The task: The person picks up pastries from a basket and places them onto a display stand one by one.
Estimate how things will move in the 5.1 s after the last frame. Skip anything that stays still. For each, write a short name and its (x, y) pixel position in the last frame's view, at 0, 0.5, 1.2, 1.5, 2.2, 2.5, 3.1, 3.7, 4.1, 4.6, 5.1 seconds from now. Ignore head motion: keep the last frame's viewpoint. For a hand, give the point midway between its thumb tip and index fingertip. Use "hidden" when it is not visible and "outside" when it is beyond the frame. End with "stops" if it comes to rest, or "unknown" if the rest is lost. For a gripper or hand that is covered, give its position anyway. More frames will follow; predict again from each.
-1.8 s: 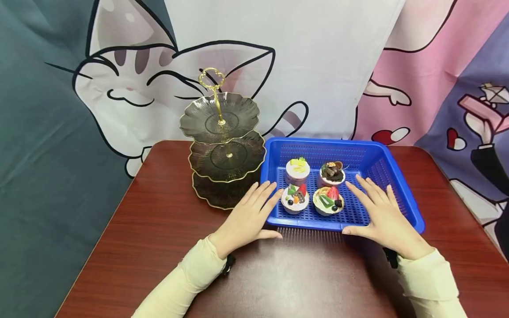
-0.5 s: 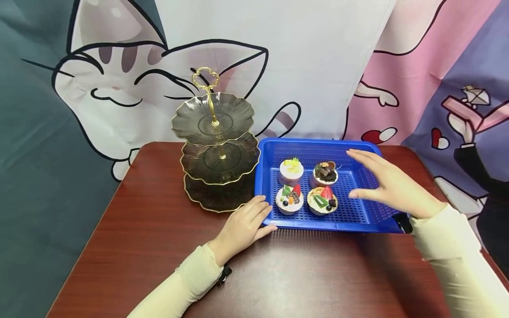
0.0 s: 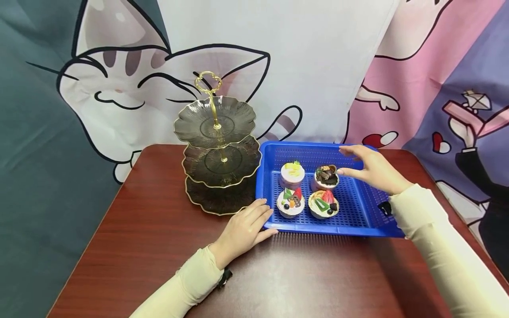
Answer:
chocolate-topped pink cake: (326, 178) (326, 178) (326, 178) (326, 178) (326, 177) (327, 177) (326, 177) (328, 174) (330, 172) (329, 162) (323, 147)
right hand: (340, 161) (336, 162) (333, 167) (330, 171) (326, 176) (326, 178) (326, 179) (328, 176) (332, 172) (334, 161) (328, 144)

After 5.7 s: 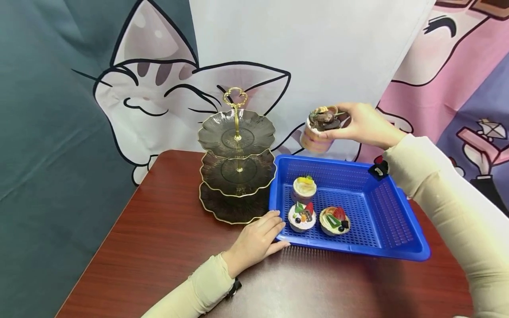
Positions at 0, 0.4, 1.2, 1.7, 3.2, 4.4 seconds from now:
chocolate-topped pink cake: (320, 130) (299, 105) (255, 105) (242, 110) stops
right hand: (323, 125) (302, 101) (249, 103) (240, 107) (244, 108) (294, 109)

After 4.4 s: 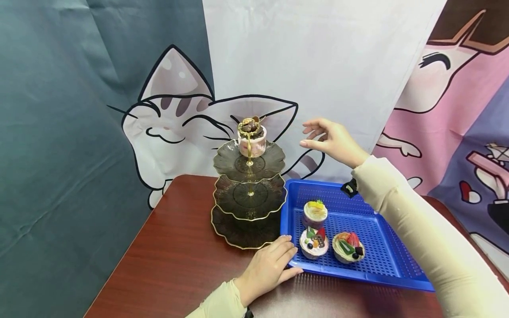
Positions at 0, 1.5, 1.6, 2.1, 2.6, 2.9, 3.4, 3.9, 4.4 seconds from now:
right hand: (302, 133) (328, 192) (327, 194) (323, 205) (318, 211) stops

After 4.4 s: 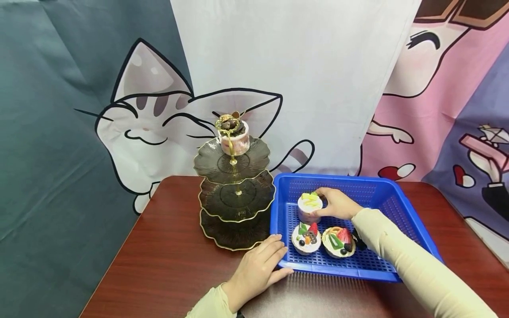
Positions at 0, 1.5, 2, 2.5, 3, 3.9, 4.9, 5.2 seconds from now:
pink cake with yellow topping: (309, 208) (313, 195) (311, 190) (312, 182) (310, 176) (296, 151) (261, 141) (255, 147)
right hand: (313, 205) (317, 193) (316, 187) (317, 179) (316, 172) (303, 145) (268, 137) (261, 143)

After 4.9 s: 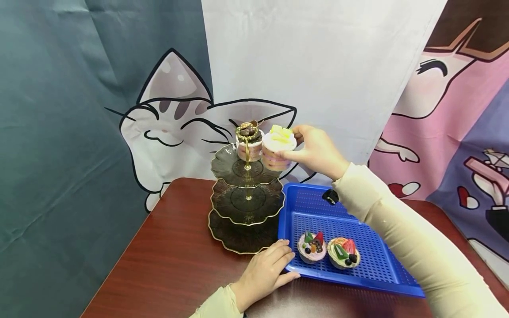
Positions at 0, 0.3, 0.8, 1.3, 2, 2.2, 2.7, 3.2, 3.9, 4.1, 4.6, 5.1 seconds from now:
pink cake with yellow topping: (278, 148) (271, 153) (263, 158) (260, 160) stops
right hand: (284, 145) (277, 151) (267, 154) (264, 157) (261, 159) (261, 159) (263, 156) (272, 153) (290, 158) (294, 162) (303, 178) (307, 188)

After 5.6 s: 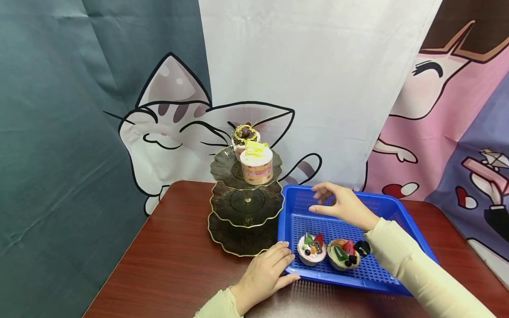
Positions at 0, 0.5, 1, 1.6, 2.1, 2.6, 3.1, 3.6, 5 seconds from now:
fruit tart with pale pink cream: (312, 249) (312, 249) (312, 249) (312, 249) (312, 247) (311, 246) (311, 246) (311, 245) (312, 233)
right hand: (311, 201) (314, 212) (315, 225) (314, 238) (312, 246) (313, 250) (311, 248) (311, 247) (313, 235)

